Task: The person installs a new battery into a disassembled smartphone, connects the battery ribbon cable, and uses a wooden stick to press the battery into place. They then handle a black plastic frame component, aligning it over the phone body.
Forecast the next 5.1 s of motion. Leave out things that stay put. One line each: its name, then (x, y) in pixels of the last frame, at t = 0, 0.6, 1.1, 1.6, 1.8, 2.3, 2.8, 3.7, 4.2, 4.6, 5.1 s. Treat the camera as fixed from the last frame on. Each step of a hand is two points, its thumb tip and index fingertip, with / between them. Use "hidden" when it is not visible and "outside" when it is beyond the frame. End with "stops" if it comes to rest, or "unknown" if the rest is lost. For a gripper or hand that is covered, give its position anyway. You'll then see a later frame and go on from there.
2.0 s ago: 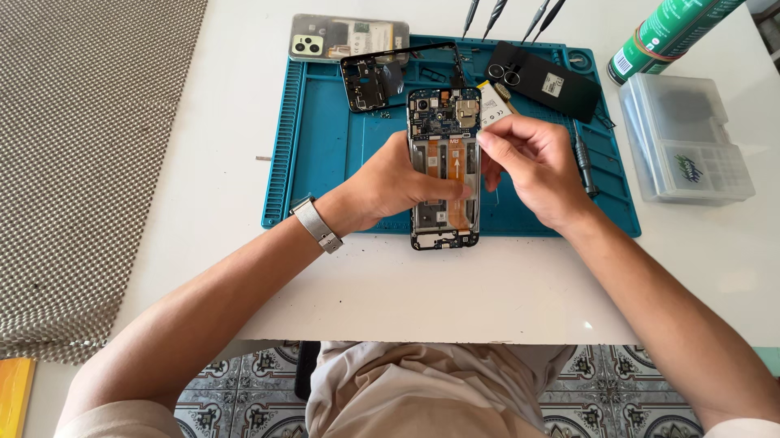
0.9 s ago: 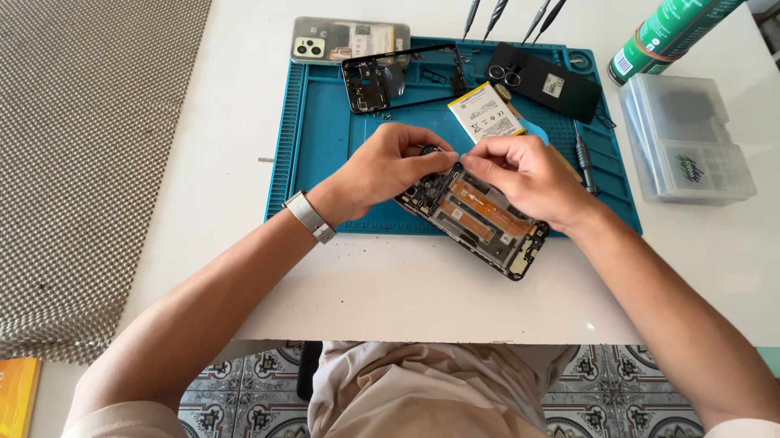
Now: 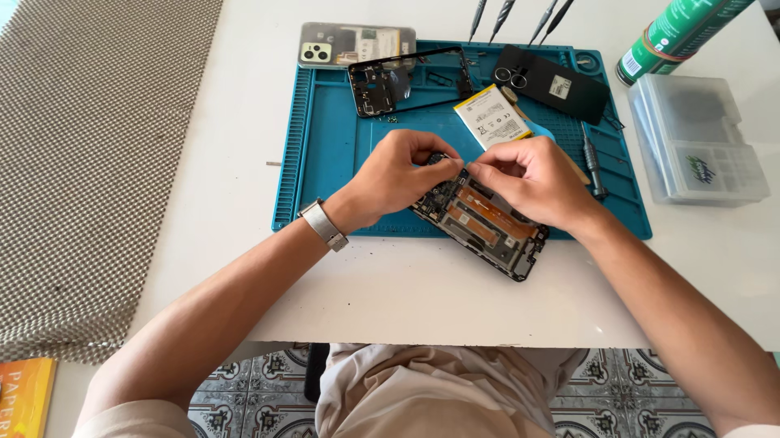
disassembled smartphone body: (478, 219) (477, 218) (477, 220) (475, 222) (475, 222) (476, 221) (466, 171) (488, 151) (490, 148) (491, 149) (452, 193)
left hand: (457, 166)/(457, 170) (454, 167)/(455, 170) (457, 167)/(458, 170) (454, 138)/(460, 172) (451, 137)/(462, 172) (455, 139)/(458, 171) (426, 108)/(442, 138) (425, 199)/(419, 190) (422, 218)/(420, 182) (423, 180)/(413, 170) (361, 130)/(362, 127)
right hand: (473, 173)/(471, 176) (473, 173)/(474, 177) (472, 173)/(478, 182) (473, 175)/(479, 183) (473, 175)/(479, 183) (475, 165)/(484, 184) (467, 216)/(482, 143) (490, 193)/(510, 130) (494, 191)/(513, 126) (497, 193)/(517, 128) (460, 232)/(465, 169)

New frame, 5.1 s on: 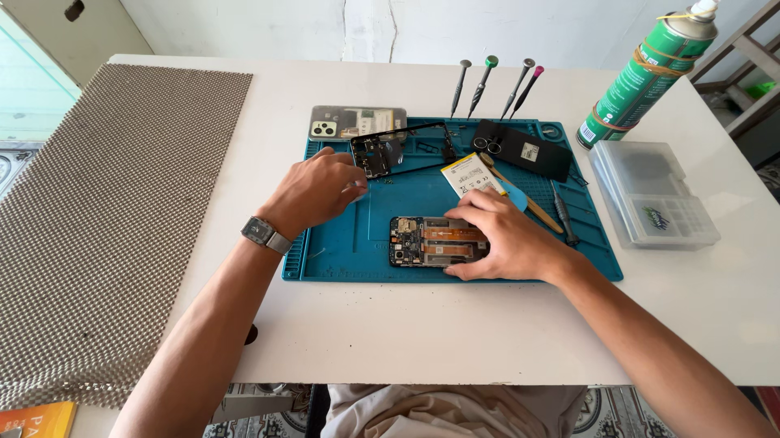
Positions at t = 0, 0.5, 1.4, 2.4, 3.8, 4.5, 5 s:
left hand: (359, 192)/(360, 189) (397, 231)/(395, 210) (408, 267)/(404, 224) (404, 277)/(405, 227) (392, 265)/(390, 220) stops
right hand: (449, 277)/(450, 221) (438, 288)/(434, 218) (423, 291)/(421, 227) (424, 294)/(425, 227) (459, 284)/(457, 205) (471, 286)/(470, 220) (475, 205)/(507, 187)

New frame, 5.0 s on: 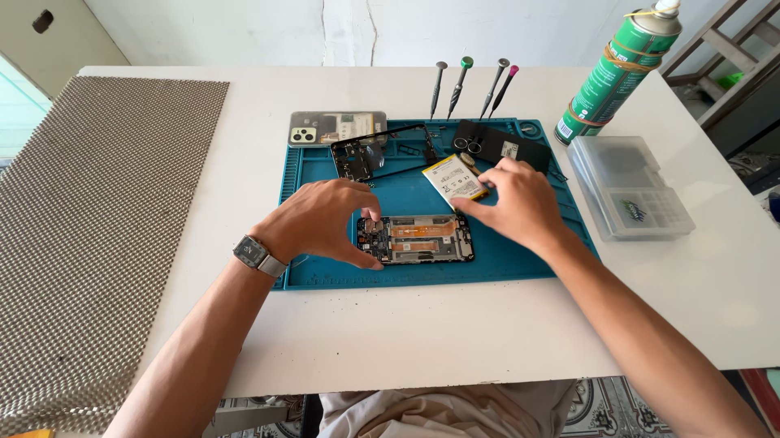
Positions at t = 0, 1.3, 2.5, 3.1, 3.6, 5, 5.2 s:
white battery with yellow edges: (455, 181) (465, 172) (496, 170) (478, 189) (473, 194) (482, 197) (481, 202)
left hand: (371, 274)/(367, 224) (374, 272)/(371, 221) (375, 272)/(371, 220) (386, 262)/(369, 225) (408, 269)/(400, 260) (413, 270)/(404, 270) (411, 275)/(407, 271)
right hand: (453, 206)/(484, 186) (474, 187)/(481, 176) (463, 184)/(495, 136) (456, 212)/(469, 156) (453, 214)/(462, 167) (471, 209)/(492, 170) (471, 220)/(492, 179)

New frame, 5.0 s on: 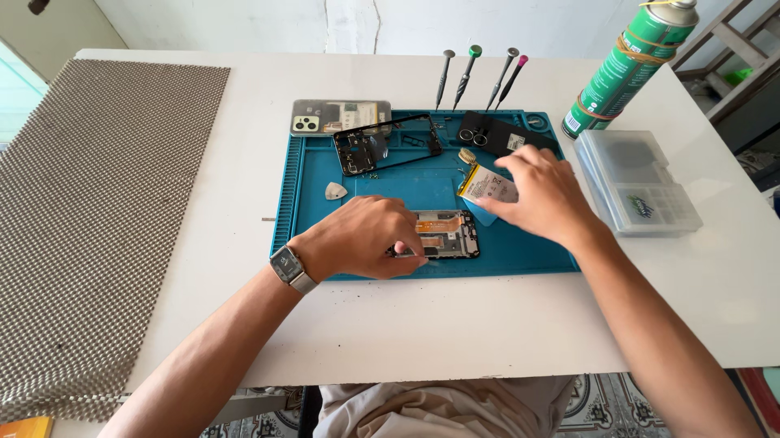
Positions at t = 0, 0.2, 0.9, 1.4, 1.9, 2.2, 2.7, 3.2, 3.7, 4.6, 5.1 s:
white battery with yellow edges: (490, 190) (489, 195) (440, 208) (436, 224) (434, 229) (434, 234) (432, 238) (436, 238) stops
left hand: (420, 263)/(410, 263) (418, 267)/(413, 263) (406, 273)/(404, 261) (400, 274)/(403, 260) (388, 268)/(370, 232) (381, 274)/(385, 205) (379, 269)/(387, 212) (390, 274)/(381, 223) (388, 271)/(392, 216) (384, 269)/(398, 215) (383, 268)/(401, 212)
right hand: (479, 202)/(500, 163) (477, 213)/(500, 171) (446, 197)/(436, 189) (433, 210)/(422, 203) (434, 223)/(420, 204) (429, 228)/(417, 210) (425, 251)/(417, 218) (425, 265)/(427, 222) (432, 270)/(421, 224) (459, 269)/(429, 225) (453, 295)/(418, 243)

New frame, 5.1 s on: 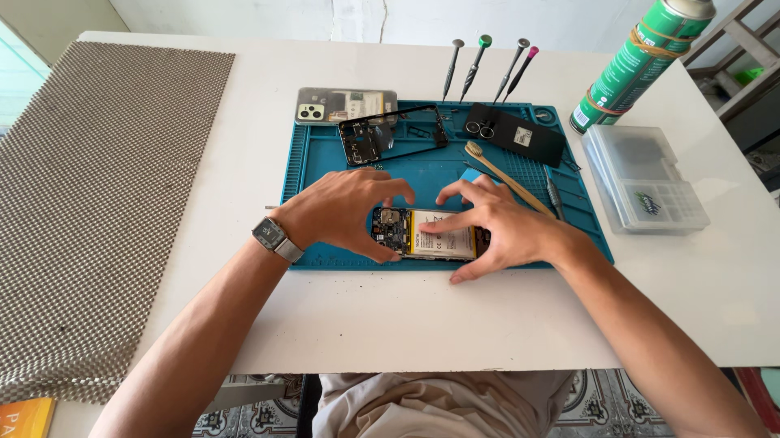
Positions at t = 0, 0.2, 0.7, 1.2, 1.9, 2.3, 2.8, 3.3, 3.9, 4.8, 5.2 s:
left hand: (387, 259)/(407, 204) (389, 261)/(406, 203) (388, 262)/(405, 212) (393, 257)/(406, 203) (392, 259)/(401, 206) (396, 256)/(404, 203) (396, 261)/(403, 204) (396, 260)/(403, 204) (393, 260)/(402, 207) (395, 264)/(396, 214) (401, 265)/(392, 222)
right hand: (457, 288)/(423, 235) (456, 288)/(425, 238) (452, 282)/(428, 239) (434, 279)/(417, 224) (425, 286)/(411, 228) stops

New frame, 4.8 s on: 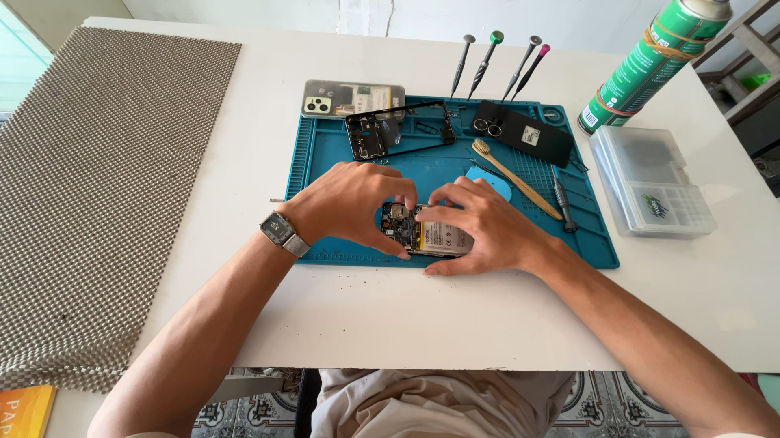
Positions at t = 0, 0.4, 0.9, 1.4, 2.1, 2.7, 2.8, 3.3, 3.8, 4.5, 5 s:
right hand: (431, 279)/(420, 222) (428, 279)/(418, 226) (424, 275)/(419, 224) (428, 278)/(419, 240) stops

